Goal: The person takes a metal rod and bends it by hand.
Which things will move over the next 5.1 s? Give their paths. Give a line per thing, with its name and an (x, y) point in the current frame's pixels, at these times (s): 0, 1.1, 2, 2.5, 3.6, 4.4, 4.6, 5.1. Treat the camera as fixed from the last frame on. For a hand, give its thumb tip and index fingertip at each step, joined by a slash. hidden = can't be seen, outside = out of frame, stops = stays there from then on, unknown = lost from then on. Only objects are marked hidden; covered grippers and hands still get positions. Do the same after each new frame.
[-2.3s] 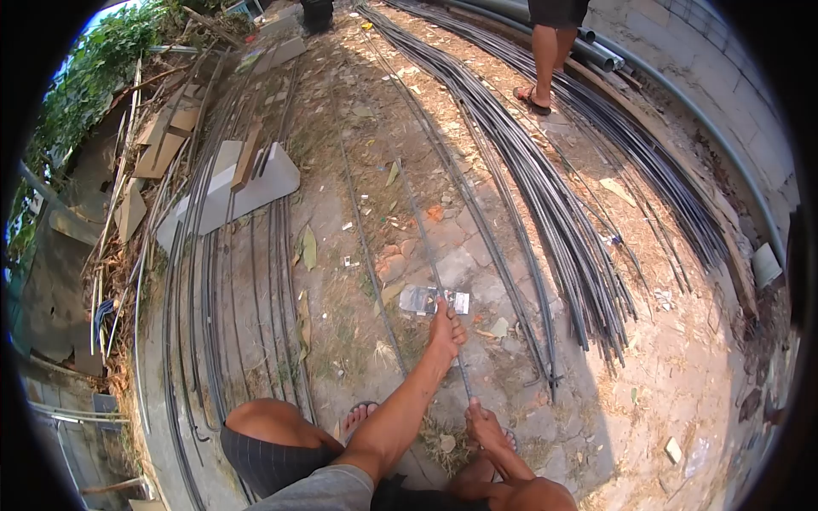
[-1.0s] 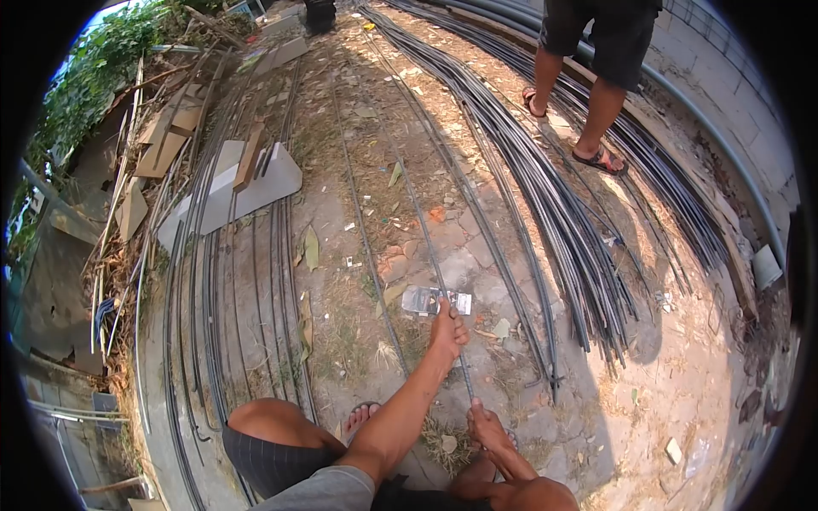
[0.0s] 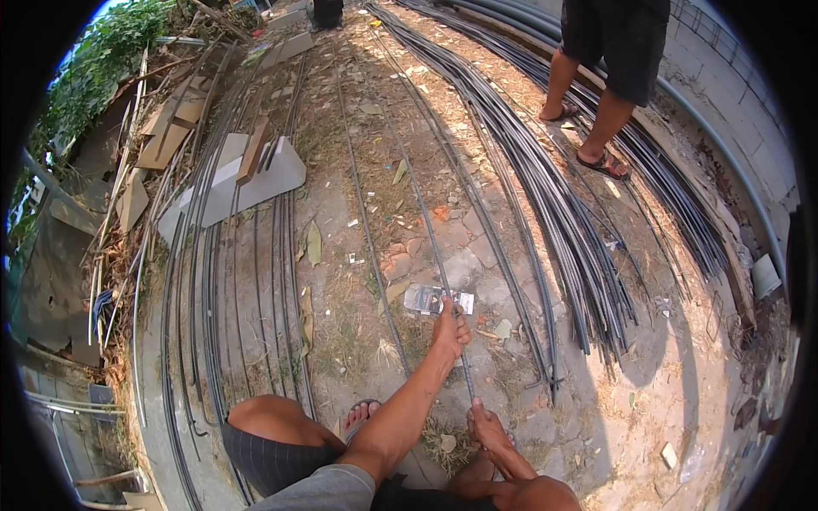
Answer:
long ribbed steel rebar rod: (426, 220) (446, 244) (450, 245) (444, 239) (439, 232) (418, 212) (415, 203) (446, 214)
left hand: (445, 296)/(458, 313) (443, 295)/(454, 311) (448, 292)/(460, 309) (445, 289)/(464, 300) (437, 278)/(457, 283) (438, 275)/(459, 281) (437, 265)/(457, 273) (468, 283)/(479, 297)
right hand: (476, 401)/(473, 423) (478, 401)/(465, 419) (485, 400)/(471, 414) (484, 400)/(475, 425) (483, 400)/(474, 423) (488, 402)/(484, 424) (489, 404)/(483, 424) (501, 421)/(499, 440)

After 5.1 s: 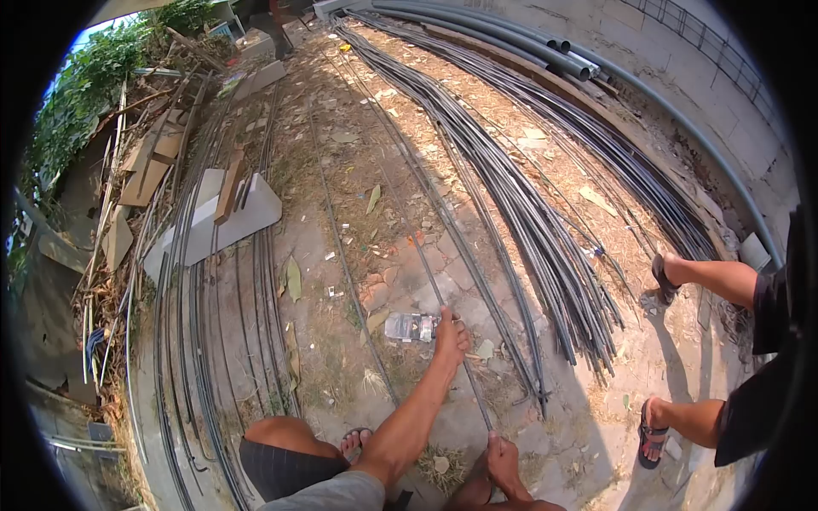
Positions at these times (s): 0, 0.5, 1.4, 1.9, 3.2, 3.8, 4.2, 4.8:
long ribbed steel rebar rod: (340, 249) (340, 249) (349, 274) (377, 267) (385, 244) (385, 248) (385, 263) (403, 274)
left hand: (444, 309)/(456, 322) (442, 297)/(456, 309) (375, 338)/(361, 334) (405, 320)/(406, 316) (414, 320)/(426, 331) (414, 322)/(424, 334) (411, 323)/(421, 334) (431, 311)/(441, 323)
right hand: (489, 440)/(489, 458) (490, 426)/(490, 444) (413, 444)/(424, 439) (476, 407)/(467, 407) (470, 431)/(468, 452) (464, 429)/(463, 448) (464, 429)/(458, 446) (490, 454)/(503, 430)

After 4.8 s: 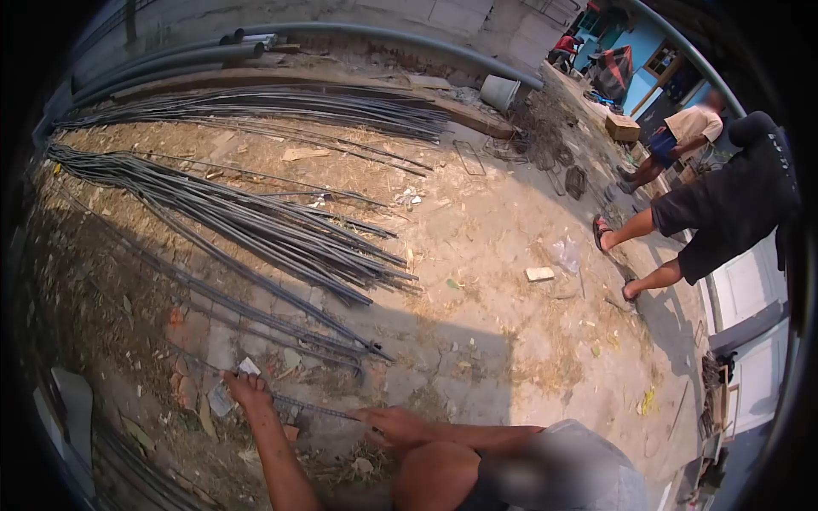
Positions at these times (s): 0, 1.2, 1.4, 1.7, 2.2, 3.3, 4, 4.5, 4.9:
long ribbed steel rebar rod: (189, 355) (156, 355) (156, 353) (156, 357) (154, 358) (154, 362) (158, 364) (155, 361) (173, 372)
right hand: (367, 436)/(353, 411) (358, 442)/(350, 432) (341, 425)/(351, 442) (336, 430)/(351, 444) stops

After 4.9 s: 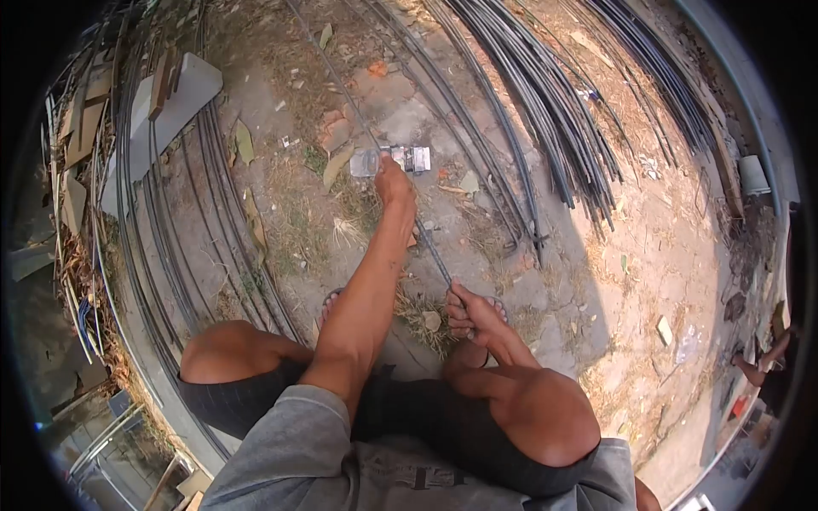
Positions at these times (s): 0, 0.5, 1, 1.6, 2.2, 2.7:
long ribbed steel rebar rod: (353, 102) (362, 122) (354, 108) (379, 106) (384, 101) (390, 106)
left hand: (383, 153)/(402, 166) (383, 154)/(397, 169) (382, 161)/(397, 173) (396, 148)/(411, 161) (405, 142)/(418, 152) (402, 141)/(419, 152)
right hand: (457, 278)/(458, 301) (455, 281)/(455, 305) (449, 281)/(450, 307) (466, 320)/(483, 285) (489, 300)/(493, 289) (493, 300)/(492, 295)

